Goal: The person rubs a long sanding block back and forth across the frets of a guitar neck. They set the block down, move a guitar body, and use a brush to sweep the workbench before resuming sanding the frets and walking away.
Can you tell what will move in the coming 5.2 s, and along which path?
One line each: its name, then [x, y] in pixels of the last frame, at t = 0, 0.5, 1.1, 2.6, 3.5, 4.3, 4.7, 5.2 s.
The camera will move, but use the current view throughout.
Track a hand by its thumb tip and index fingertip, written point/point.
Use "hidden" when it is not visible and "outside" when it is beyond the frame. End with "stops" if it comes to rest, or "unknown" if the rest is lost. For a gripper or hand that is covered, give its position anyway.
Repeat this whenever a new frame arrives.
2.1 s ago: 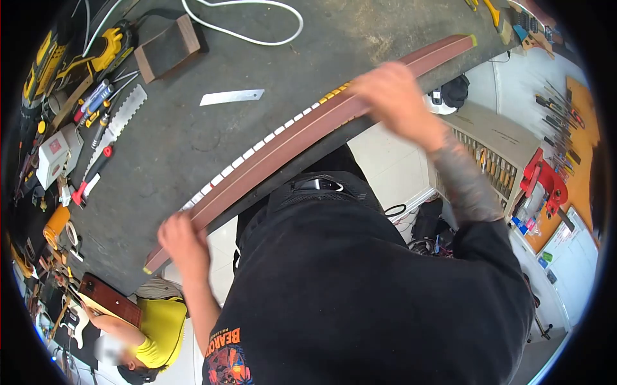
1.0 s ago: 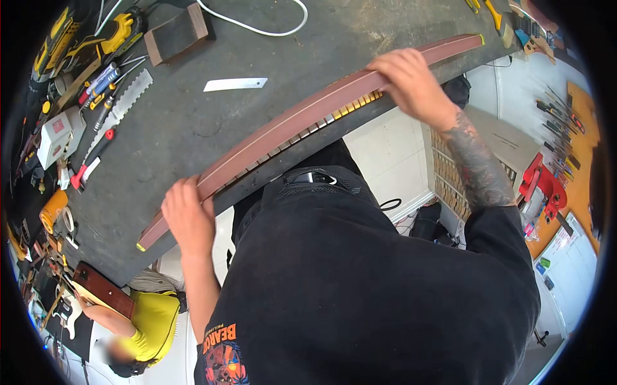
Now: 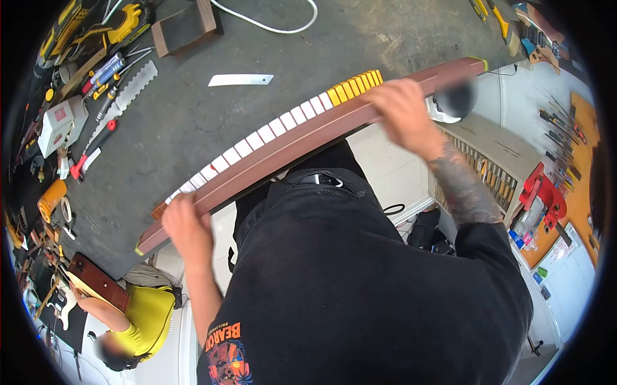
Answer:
long reddish-brown sanding beam: [287, 149] [287, 131] [260, 143] [252, 167] [228, 184] [212, 196] [235, 172] [234, 161]
left hand: [197, 214]/[188, 193] [197, 204]/[186, 185] [169, 221]/[159, 203] [206, 202]/[202, 195] [183, 219]/[180, 212] [169, 231]/[164, 220] [187, 206]/[185, 200] [193, 203]/[182, 194]
right hand: [374, 113]/[364, 97] [374, 95]/[360, 78] [325, 119]/[312, 104] [394, 112]/[373, 94] [352, 130]/[325, 118] [316, 146]/[290, 135] [363, 114]/[339, 97] [362, 109]/[339, 91]

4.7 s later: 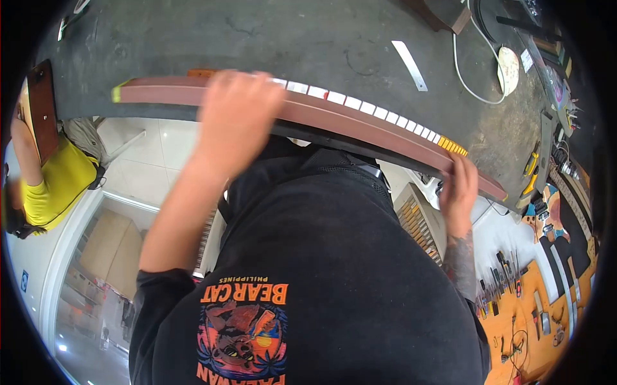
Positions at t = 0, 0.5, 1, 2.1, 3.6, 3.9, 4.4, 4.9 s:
long reddish-brown sanding beam: [342, 121] [351, 113] [352, 108] [297, 116] [304, 123] [296, 122] [303, 121] [304, 117]
left hand: [263, 103]/[268, 96] [266, 105]/[273, 87] [270, 98]/[278, 81] [187, 110]/[192, 81] [221, 118]/[228, 93] [203, 116]/[208, 98] [214, 117]/[222, 96] [216, 110]/[224, 93]
right hand: [447, 172]/[451, 152] [448, 168]/[453, 148] [451, 163]/[455, 143] [397, 156]/[399, 135] [408, 159]/[402, 140] [400, 154]/[388, 133] [408, 158]/[399, 137] [409, 158]/[399, 133]

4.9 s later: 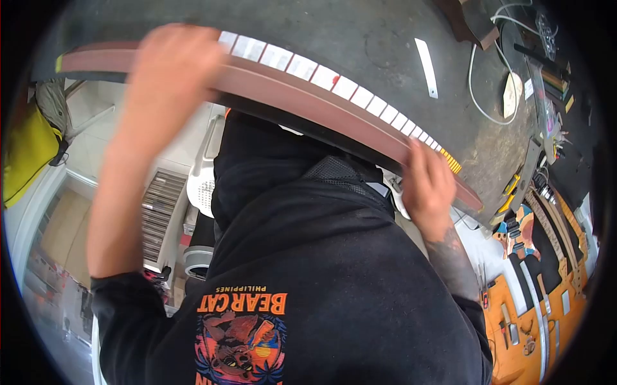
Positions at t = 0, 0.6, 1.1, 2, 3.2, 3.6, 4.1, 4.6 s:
long reddish-brown sanding beam: [308, 99] [282, 85] [302, 74] [348, 90] [301, 104] [338, 117] [340, 109] [346, 129]
left hand: [197, 75]/[213, 54] [155, 71]/[170, 39] [164, 59]/[181, 22] [265, 63]/[283, 43] [157, 66]/[160, 43] [205, 81]/[210, 61] [224, 91]/[241, 58] [238, 104]/[254, 83]
right hand: [413, 166]/[411, 137] [385, 148]/[378, 110] [396, 139]/[392, 96] [437, 170]/[435, 143] [374, 153]/[341, 119] [405, 167]/[386, 143] [427, 167]/[414, 142] [428, 183]/[433, 161]

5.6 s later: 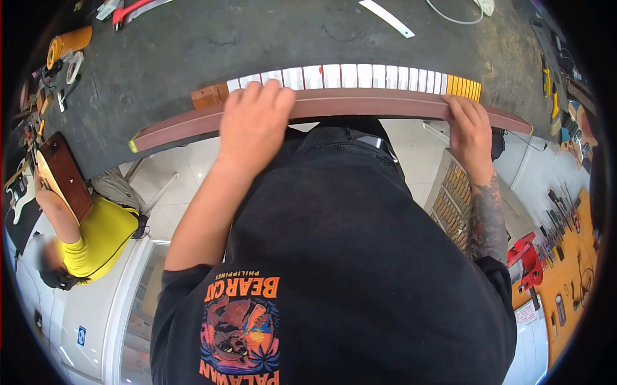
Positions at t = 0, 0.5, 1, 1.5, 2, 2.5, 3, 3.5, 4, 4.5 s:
long reddish-brown sanding beam: [362, 102] [356, 93] [346, 85] [349, 77] [362, 71] [350, 71] [280, 123] [299, 111] [310, 98] [347, 97]
left hand: [275, 121]/[277, 102] [280, 113]/[281, 93] [265, 108]/[267, 84] [277, 97]/[274, 77] [288, 90]/[284, 65] [279, 91]/[275, 64] [216, 147]/[211, 124] [232, 130]/[231, 109] [234, 119]/[235, 95] [289, 115]/[293, 90]
right hand: [454, 115]/[445, 95] [458, 105]/[447, 83] [450, 97]/[438, 75] [455, 92]/[444, 69] [466, 88]/[452, 65] [455, 87]/[446, 65] [405, 126]/[388, 102] [420, 121]/[409, 97] [417, 111]/[411, 86] [433, 110]/[428, 86]

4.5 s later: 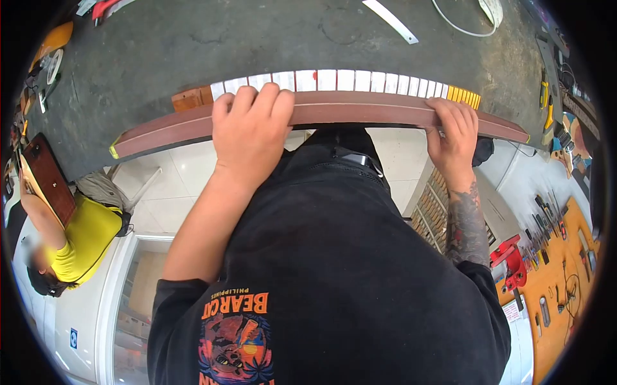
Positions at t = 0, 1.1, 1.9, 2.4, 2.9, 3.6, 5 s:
long reddish-brown sanding beam: [342, 107] [288, 108] [340, 100] [346, 92] [334, 84] [279, 84] [279, 113]
left hand: [277, 123]/[284, 97] [198, 134]/[200, 103] [269, 118]/[274, 91] [266, 110]/[275, 80] [249, 104]/[254, 75] [188, 111]/[186, 84] [196, 134]/[198, 108]
right hand: [430, 123]/[429, 99] [369, 118]/[358, 93] [426, 115]/[426, 92] [421, 106]/[423, 83] [418, 99]/[418, 75] [350, 93]/[349, 67] [361, 118]/[354, 96]

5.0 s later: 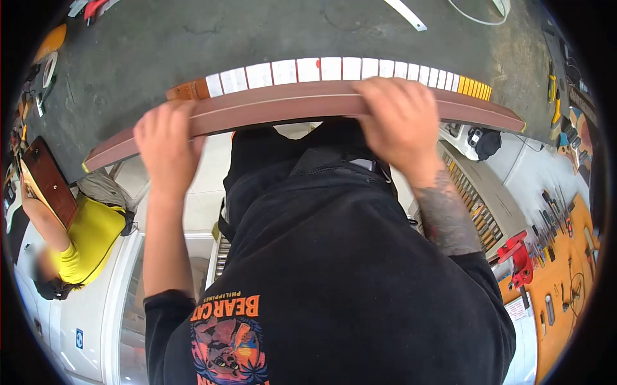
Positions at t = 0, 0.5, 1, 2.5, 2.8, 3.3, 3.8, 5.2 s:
long reddish-brown sanding beam: [280, 104] [285, 103] [292, 98] [328, 69] [246, 76] [246, 97] [249, 102] [269, 107]
left hand: [192, 130]/[192, 102] [194, 130]/[195, 102] [207, 124]/[206, 95] [258, 93]/[249, 71] [162, 113]/[155, 85] [168, 130]/[162, 100] [167, 136]/[163, 105] [188, 133]/[185, 103]
right hand: [369, 109]/[361, 84] [381, 111]/[367, 83] [385, 105]/[378, 81] [424, 88]/[421, 58] [321, 81]/[306, 50] [331, 102]/[312, 70] [333, 102]/[324, 79] [360, 115]/[342, 86]

